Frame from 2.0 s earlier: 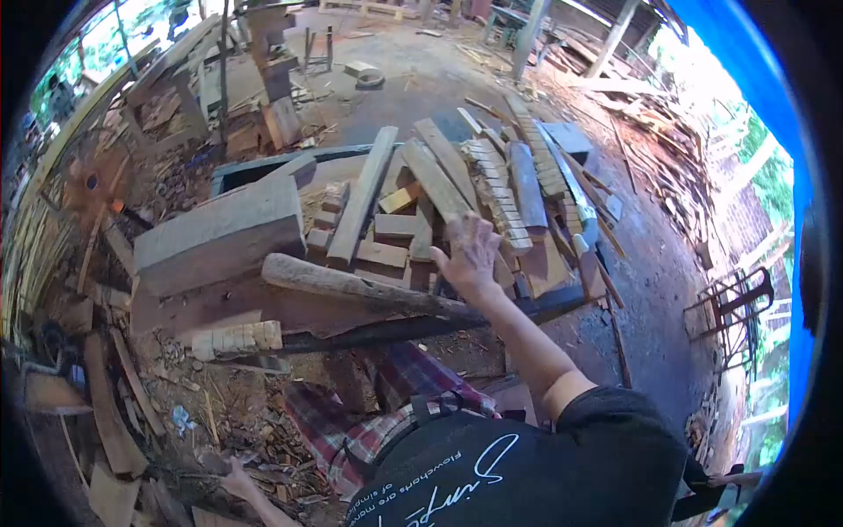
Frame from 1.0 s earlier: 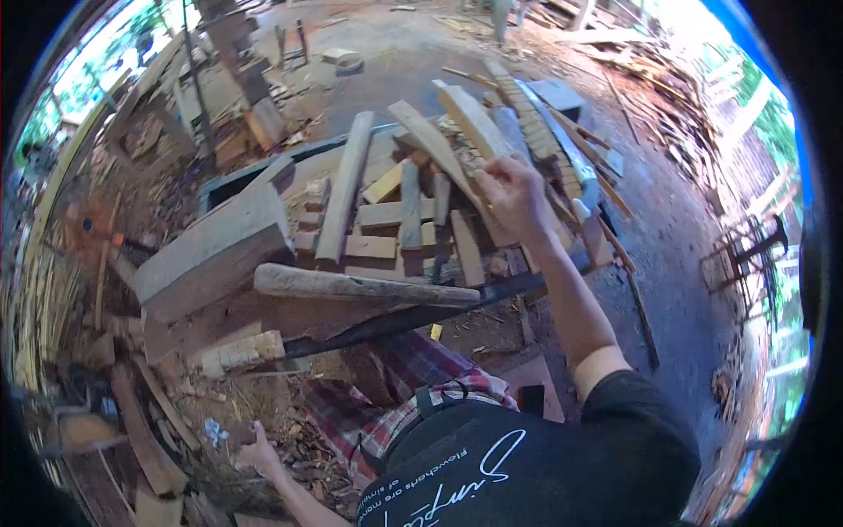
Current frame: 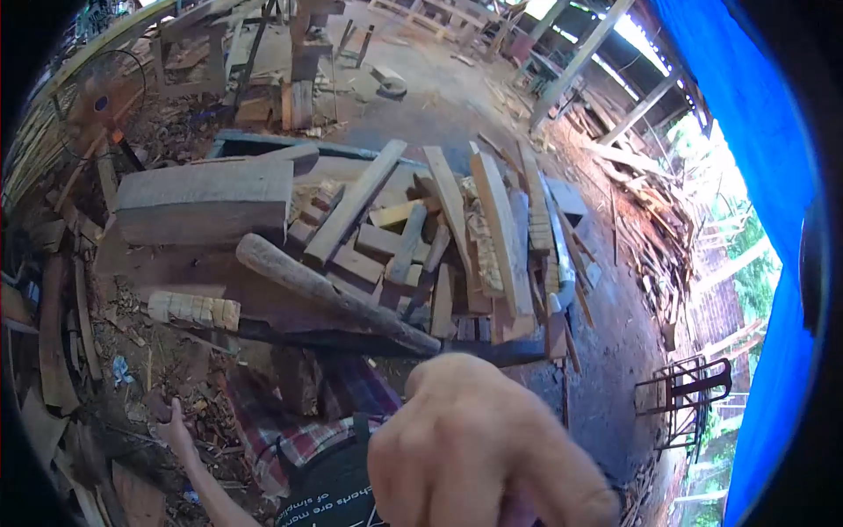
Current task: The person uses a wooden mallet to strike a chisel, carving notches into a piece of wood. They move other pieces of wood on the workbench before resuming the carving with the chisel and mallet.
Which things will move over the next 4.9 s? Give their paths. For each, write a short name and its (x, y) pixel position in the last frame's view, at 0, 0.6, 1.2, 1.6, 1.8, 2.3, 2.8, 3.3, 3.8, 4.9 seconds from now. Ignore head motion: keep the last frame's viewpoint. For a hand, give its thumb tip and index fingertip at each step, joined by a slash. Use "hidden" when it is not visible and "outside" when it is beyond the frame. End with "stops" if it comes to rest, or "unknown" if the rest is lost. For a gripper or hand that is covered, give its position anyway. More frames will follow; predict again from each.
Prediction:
wooden-handled chisel: (162, 416) (163, 414) (170, 417) (177, 426) (180, 432) (133, 407) (131, 306) (137, 286) (190, 273) (217, 264)
long wooden club mallet: (332, 299) (332, 299) (332, 299) (332, 299) (332, 299) (332, 299) (328, 287) (328, 290) (334, 277) (371, 203)
left hand: (171, 398)/(171, 409) (175, 398)/(173, 408) (182, 405)/(180, 412) (186, 416)/(185, 424) (187, 420)/(190, 429) (140, 381)/(139, 389) (142, 274)/(139, 291) (152, 248)/(146, 268) (202, 247)/(190, 254) (235, 248)/(216, 247)
right hand: outside (396, 499)/(364, 473) (250, 316)/(260, 318) (231, 331)/(213, 296) (233, 331)/(216, 299) (260, 317)/(269, 310) (333, 307)/(345, 282) (330, 310)/(348, 286) (341, 311)/(354, 298) (358, 298)/(366, 282)

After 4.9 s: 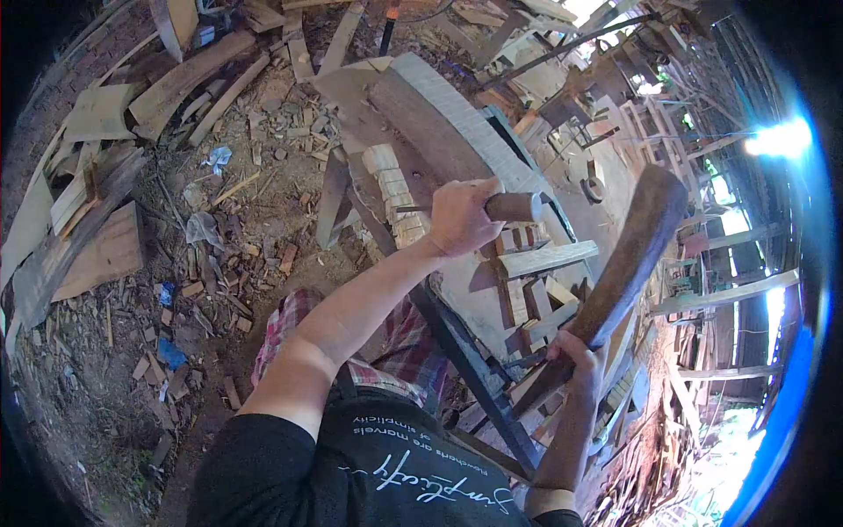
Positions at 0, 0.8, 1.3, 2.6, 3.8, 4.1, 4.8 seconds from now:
wooden-handled chisel: (477, 208) (483, 224) (479, 210) (477, 205) (479, 203) (481, 196) (475, 209)
long wooden club mallet: (613, 292) (582, 330) (615, 332) (624, 296) (639, 307) (584, 284) (589, 302)
left hand: (501, 216)/(493, 199) (502, 235)/(501, 220) (501, 217)/(496, 204) (503, 207)/(494, 199) (505, 210)/(498, 196) (504, 200)/(496, 190) (496, 215)/(491, 202)
right hand: (558, 337)/(563, 331) (540, 353)/(560, 338) (555, 352)/(580, 335) (571, 324)/(581, 304) (585, 335)/(601, 306) (550, 322)/(568, 299) (554, 326)/(563, 310)

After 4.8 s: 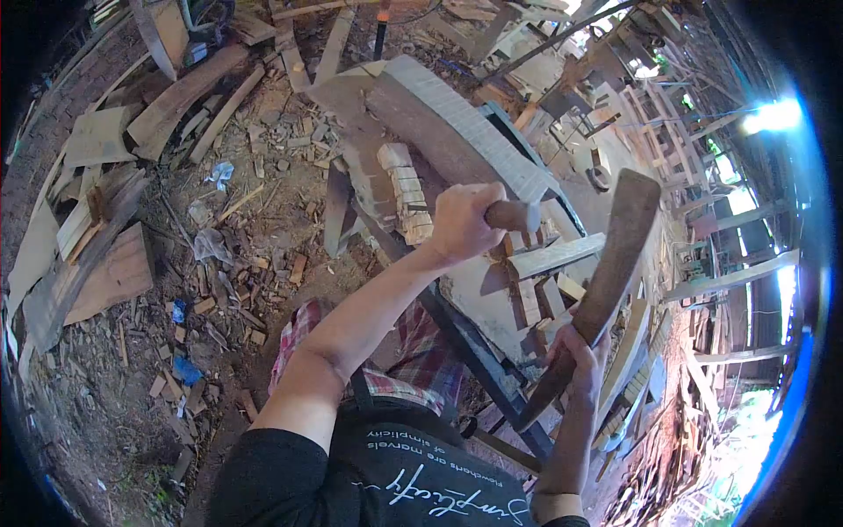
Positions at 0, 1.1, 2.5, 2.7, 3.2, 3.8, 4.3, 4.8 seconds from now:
wooden-handled chisel: (479, 213) (480, 198) (462, 209) (461, 211) (468, 214) stops
long wooden club mallet: (601, 300) (596, 290) (586, 297) (611, 293) (628, 318) (646, 352) (622, 329) (543, 309)
left hand: (502, 218)/(496, 205) (503, 195)/(492, 191) (485, 219)/(480, 203) (484, 222)/(478, 205) (492, 224)/(483, 211) stops
right hand: (566, 329)/(575, 310) (573, 328)/(584, 308) (553, 348)/(580, 316) (560, 346)/(588, 310) (589, 337)/(597, 317) (568, 346)/(591, 319) (552, 341)/(572, 316) (530, 336)/(556, 314)

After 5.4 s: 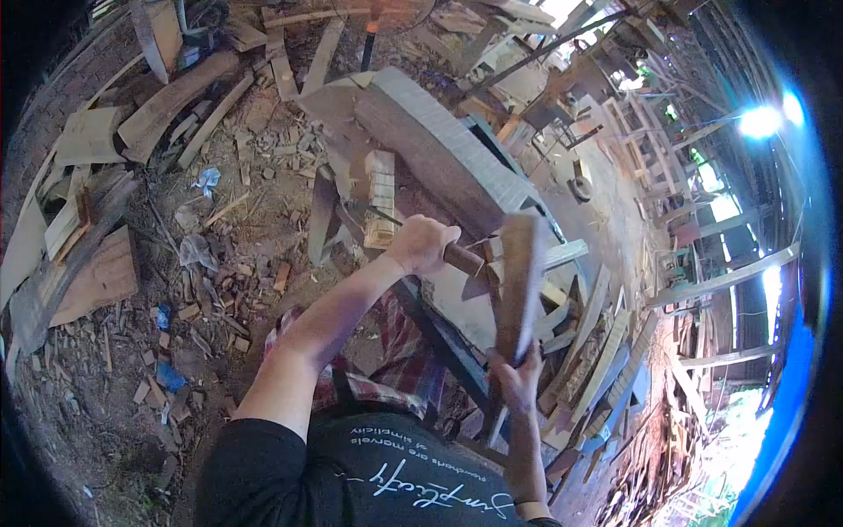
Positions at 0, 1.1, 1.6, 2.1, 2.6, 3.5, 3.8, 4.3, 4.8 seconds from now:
wooden-handled chisel: (432, 244) (436, 210) (436, 213) (440, 213) (440, 206) (439, 205) (439, 206) (449, 211) (437, 236)
long wooden club mallet: (514, 323) (581, 314) (602, 308) (630, 349) (630, 352) (563, 314) (621, 325) (593, 325) (559, 313)
left hand: (450, 249)/(447, 237) (462, 217)/(452, 204) (464, 216)/(453, 205) (466, 215)/(457, 204) (465, 209)/(455, 199) (463, 211)/(455, 197) (461, 214)/(455, 198) (469, 218)/(461, 203) (450, 241)/(447, 226)
right hand: (490, 350)/(511, 329) (522, 356)/(546, 328) (514, 348)/(539, 330) (559, 351)/(588, 317) (556, 347)/(570, 316) (499, 339)/(523, 318) (554, 326)/(569, 307) (532, 328)/(549, 312) (517, 337)/(535, 323)

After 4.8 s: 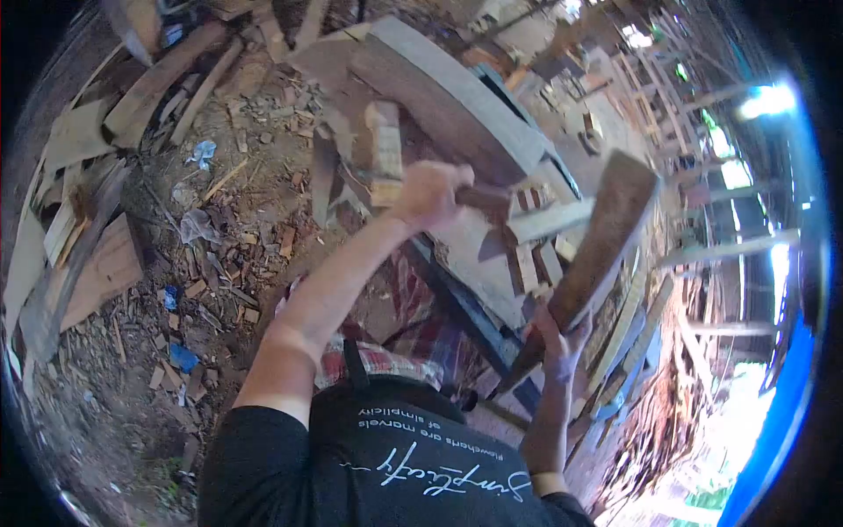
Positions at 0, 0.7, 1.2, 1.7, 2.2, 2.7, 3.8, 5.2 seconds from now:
wooden-handled chisel: (450, 194) (439, 158) (361, 167) (366, 184) (375, 206) (361, 208) (380, 191) (389, 206)
long wooden club mallet: (584, 281) (514, 297) (511, 297) (510, 297) (511, 315) (511, 320) (512, 305) (511, 297)
left hand: (464, 199)/(461, 182) (470, 167)/(459, 152) (385, 174)/(369, 161) (392, 196)/(371, 185) (396, 218)/(381, 197) (385, 215)/(370, 193) (397, 204)/(384, 173) (388, 217)/(401, 185)
right hand: (540, 306)/(558, 291) (498, 312)/(519, 300) (495, 312)/(518, 297) (496, 313)/(517, 295) (498, 317)/(517, 302) (498, 316)/(518, 302) (493, 307)/(518, 294) (494, 308)/(521, 298)

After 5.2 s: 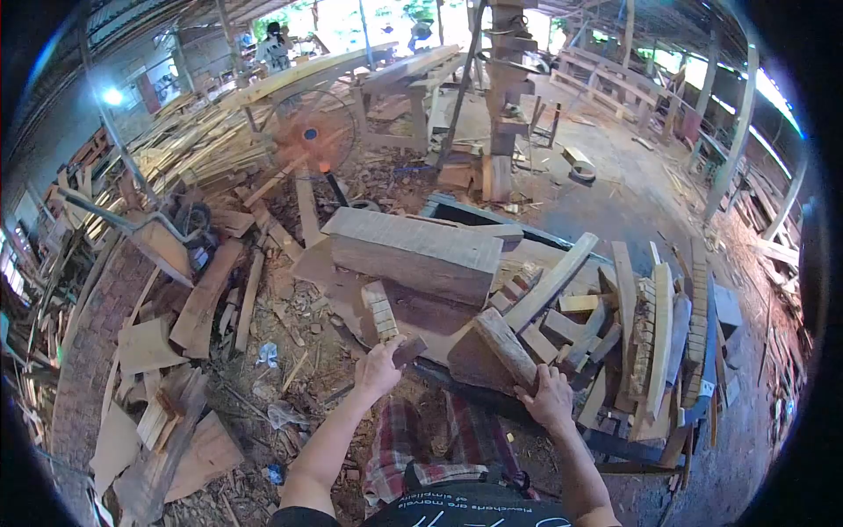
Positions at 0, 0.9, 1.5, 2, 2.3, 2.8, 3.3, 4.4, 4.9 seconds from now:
wooden-handled chisel: (399, 356) (397, 359) (377, 361) (366, 358) (358, 365) (324, 356) (322, 357) (365, 290) (397, 317)
short notched wood piece: (382, 315) (381, 314) (361, 318) (347, 324) (369, 329) (370, 329) (371, 328) (387, 321) (372, 320)
left hand: (402, 364)/(400, 337) (407, 366)/(403, 338) (393, 363)/(376, 341) (384, 360)/(359, 346) (372, 373)/(352, 354) (344, 353)/(340, 354) (342, 356)/(340, 358) (374, 302)/(359, 287) (411, 331)/(393, 314)

